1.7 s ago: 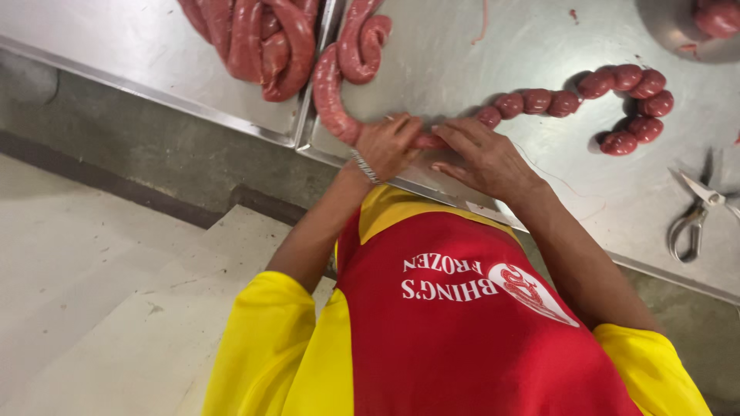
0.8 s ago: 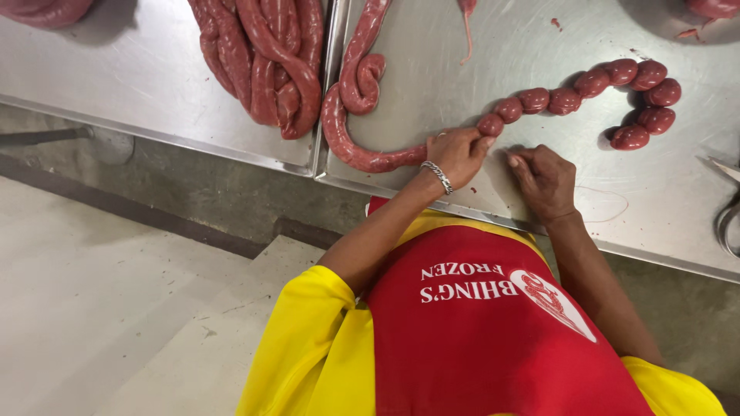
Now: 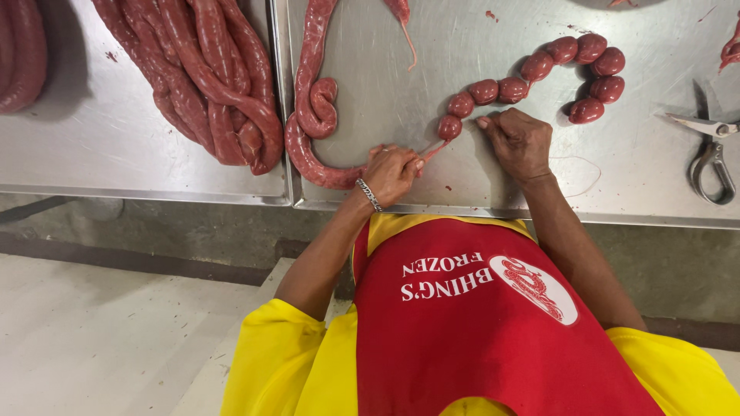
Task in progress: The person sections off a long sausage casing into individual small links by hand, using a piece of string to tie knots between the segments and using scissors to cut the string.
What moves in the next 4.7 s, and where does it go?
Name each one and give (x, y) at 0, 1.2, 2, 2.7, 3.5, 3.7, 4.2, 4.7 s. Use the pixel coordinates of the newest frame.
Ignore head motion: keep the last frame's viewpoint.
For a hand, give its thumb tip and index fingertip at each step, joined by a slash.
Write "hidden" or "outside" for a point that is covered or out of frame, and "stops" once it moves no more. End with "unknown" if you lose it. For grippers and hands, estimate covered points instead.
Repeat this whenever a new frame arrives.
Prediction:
partly linked red sausage: (428, 153) (433, 153) (425, 153) (437, 134) (468, 107) (461, 100) (468, 124) (467, 124)
thin white string: (594, 169) (616, 251) (617, 245) (522, 125) (529, 148) (592, 163) (543, 163) (515, 162)
left hand: (419, 164)/(415, 175) (401, 150)/(444, 151) (436, 172)/(459, 155) (423, 147)/(410, 127) (469, 128)/(475, 128) (466, 125)/(474, 116) (470, 169)/(475, 132) (465, 172)/(477, 135)
right hand: (480, 120)/(493, 128) (436, 172)/(438, 143) (450, 189)/(446, 189) (605, 87)/(615, 74) (625, 181)/(611, 178) (733, 212)/(725, 216) (638, 136)/(618, 121) (576, 139)/(622, 106)

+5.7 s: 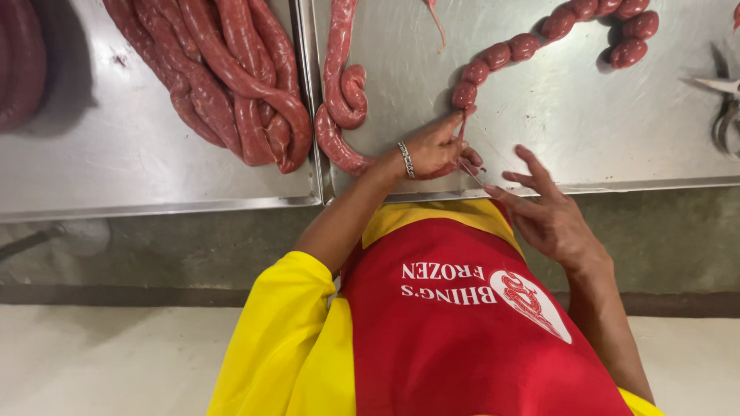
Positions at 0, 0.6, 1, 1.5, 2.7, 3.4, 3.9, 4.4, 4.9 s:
partly linked red sausage: (464, 113) (438, 115) (427, 115) (428, 114) (506, 162) (494, 205) (502, 242) (342, 53) (425, 97)
thin white string: (474, 176) (598, 228) (534, 225) (446, 141) (616, 201) (641, 212) (477, 112) (418, 131) (473, 166)
left hand: (465, 144)/(475, 111) (439, 150)/(454, 116) (421, 154)/(430, 123) (428, 154)/(435, 129) (488, 178)/(481, 179) (484, 237)/(474, 231) (485, 253)/(463, 259) (321, 38)/(315, 68) (414, 93)/(401, 108)
right hand: (510, 208)/(487, 189) (616, 248)/(606, 234) (569, 250)/(569, 259) (489, 164)/(514, 120) (719, 218)/(739, 226) outside (460, 34)/(463, 45) (515, 129)/(467, 181) (534, 213)/(509, 201)

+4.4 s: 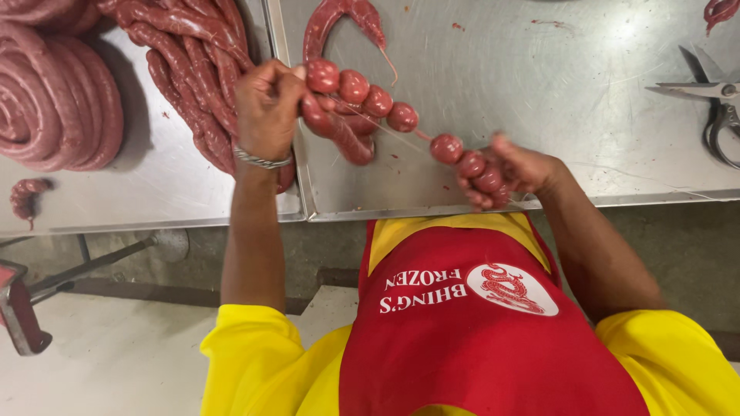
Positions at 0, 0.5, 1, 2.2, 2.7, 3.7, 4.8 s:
partly linked red sausage: (325, 81) (403, 109) (493, 156) (423, 92) (428, 100) (411, 93) (441, 100)
thin white string: (399, 139) (459, 167) (518, 81) (525, 163) (690, 186) (458, 141) (596, 176)
left hand: (303, 71)/(301, 94) (392, 107)/(383, 120) (458, 156)/(455, 158) (413, 99)/(413, 110) (424, 106)/(418, 119) (411, 109)/(410, 112) (439, 120)/(438, 123)
right hand: (497, 129)/(461, 183) (530, 209)/(508, 201) unknown

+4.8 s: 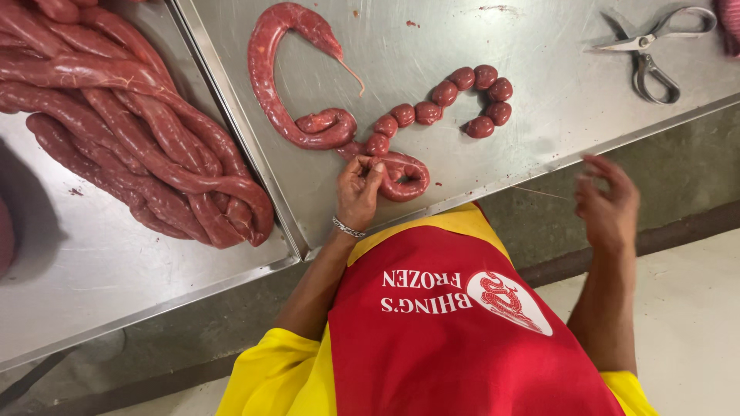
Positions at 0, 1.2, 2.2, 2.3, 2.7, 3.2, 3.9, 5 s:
partly linked red sausage: (376, 146) (379, 137) (362, 130) (371, 129) (367, 132) (367, 144) (378, 149) (360, 137)
thin white string: (538, 192) (439, 153) (459, 161) (429, 166) (394, 164) (538, 170) (414, 151) (486, 149)
left hand: (378, 166)/(379, 169) (387, 155)/(388, 161) (373, 149)/(354, 135) (381, 152)/(355, 127) (382, 166)/(348, 132) (396, 175)/(349, 135) (381, 178)/(375, 161) (396, 188)/(373, 148)
right hand: (582, 178)/(590, 160) (458, 182)/(451, 139) (519, 187)/(529, 194) (458, 203)/(467, 204) (400, 206)/(377, 183) (393, 181)/(374, 158) (422, 143)/(427, 143) (624, 124)/(661, 105)

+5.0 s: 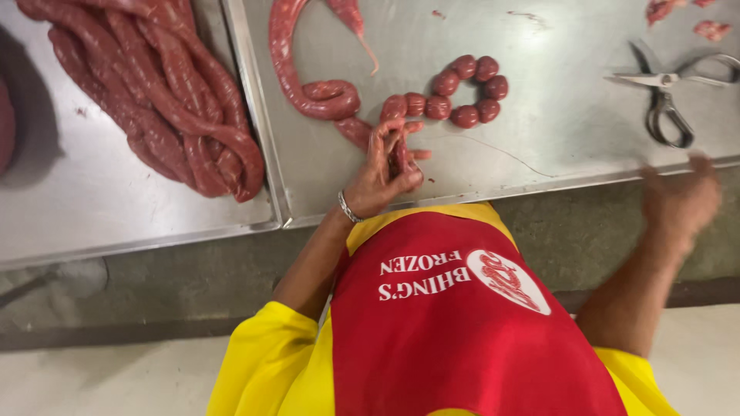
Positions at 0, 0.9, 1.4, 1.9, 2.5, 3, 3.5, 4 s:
partly linked red sausage: (393, 113) (433, 141) (429, 142) (418, 138) (412, 145) (390, 134) (389, 127) (389, 127)
thin white string: (509, 155) (523, 171) (473, 133) (483, 159) (571, 176) (579, 180) (589, 184) (598, 188)
metal scissors: (664, 81) (658, 110) (669, 98) stops
left hand: (415, 171)/(402, 128) (417, 209)/(401, 176) (405, 195)/(400, 192) (416, 167)/(406, 157) (420, 157)/(398, 141) (398, 138)/(405, 140) (391, 125)/(396, 151) (389, 126)/(395, 148)
right hand: (643, 168)/(682, 158) (602, 108)/(625, 88) (490, 163)/(507, 145) (538, 174)/(532, 172) (649, 154)/(650, 141) (538, 40)/(550, 24) (414, 172)/(379, 151) (561, 234)/(552, 232)

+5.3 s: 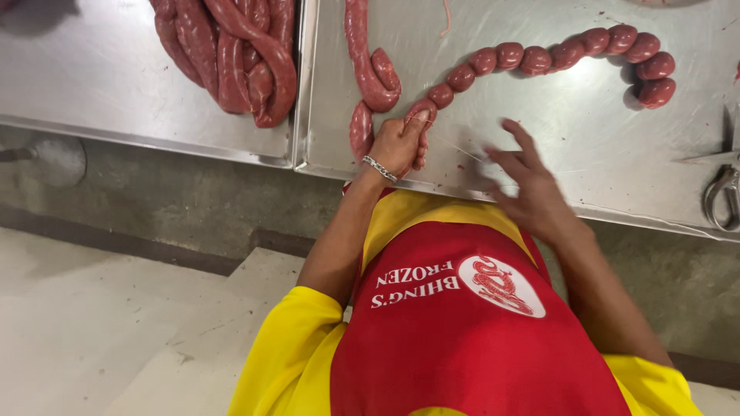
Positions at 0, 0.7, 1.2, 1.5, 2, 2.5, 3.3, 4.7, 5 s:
partly linked red sausage: (422, 113) (430, 113) (417, 114) (417, 109) (429, 106) (422, 121) (441, 123) (436, 123) (432, 133)
thin white string: (468, 154) (617, 251) (628, 236) (638, 221) (615, 240) (631, 268) (663, 243) (463, 191) (469, 200)
metal scissors: (730, 164) (730, 164) (730, 164) (730, 164) (730, 164) (730, 164) (730, 164) (730, 164) outside
left hand: (422, 113)/(423, 143) (417, 123)/(412, 132) (417, 125)/(424, 137) (414, 124)/(420, 133) (425, 121)/(426, 129) (416, 135)/(425, 146) (430, 132)/(453, 143) (433, 150)/(443, 147) (432, 157)/(440, 155)
right hand: (491, 195)/(482, 161) (573, 267)/(572, 277) (598, 96)/(643, 59) (446, 161)/(420, 117) (604, 274)/(594, 268) (668, 233)/(659, 222) (496, 182)/(465, 146) (723, 263)/outside (730, 236)/outside

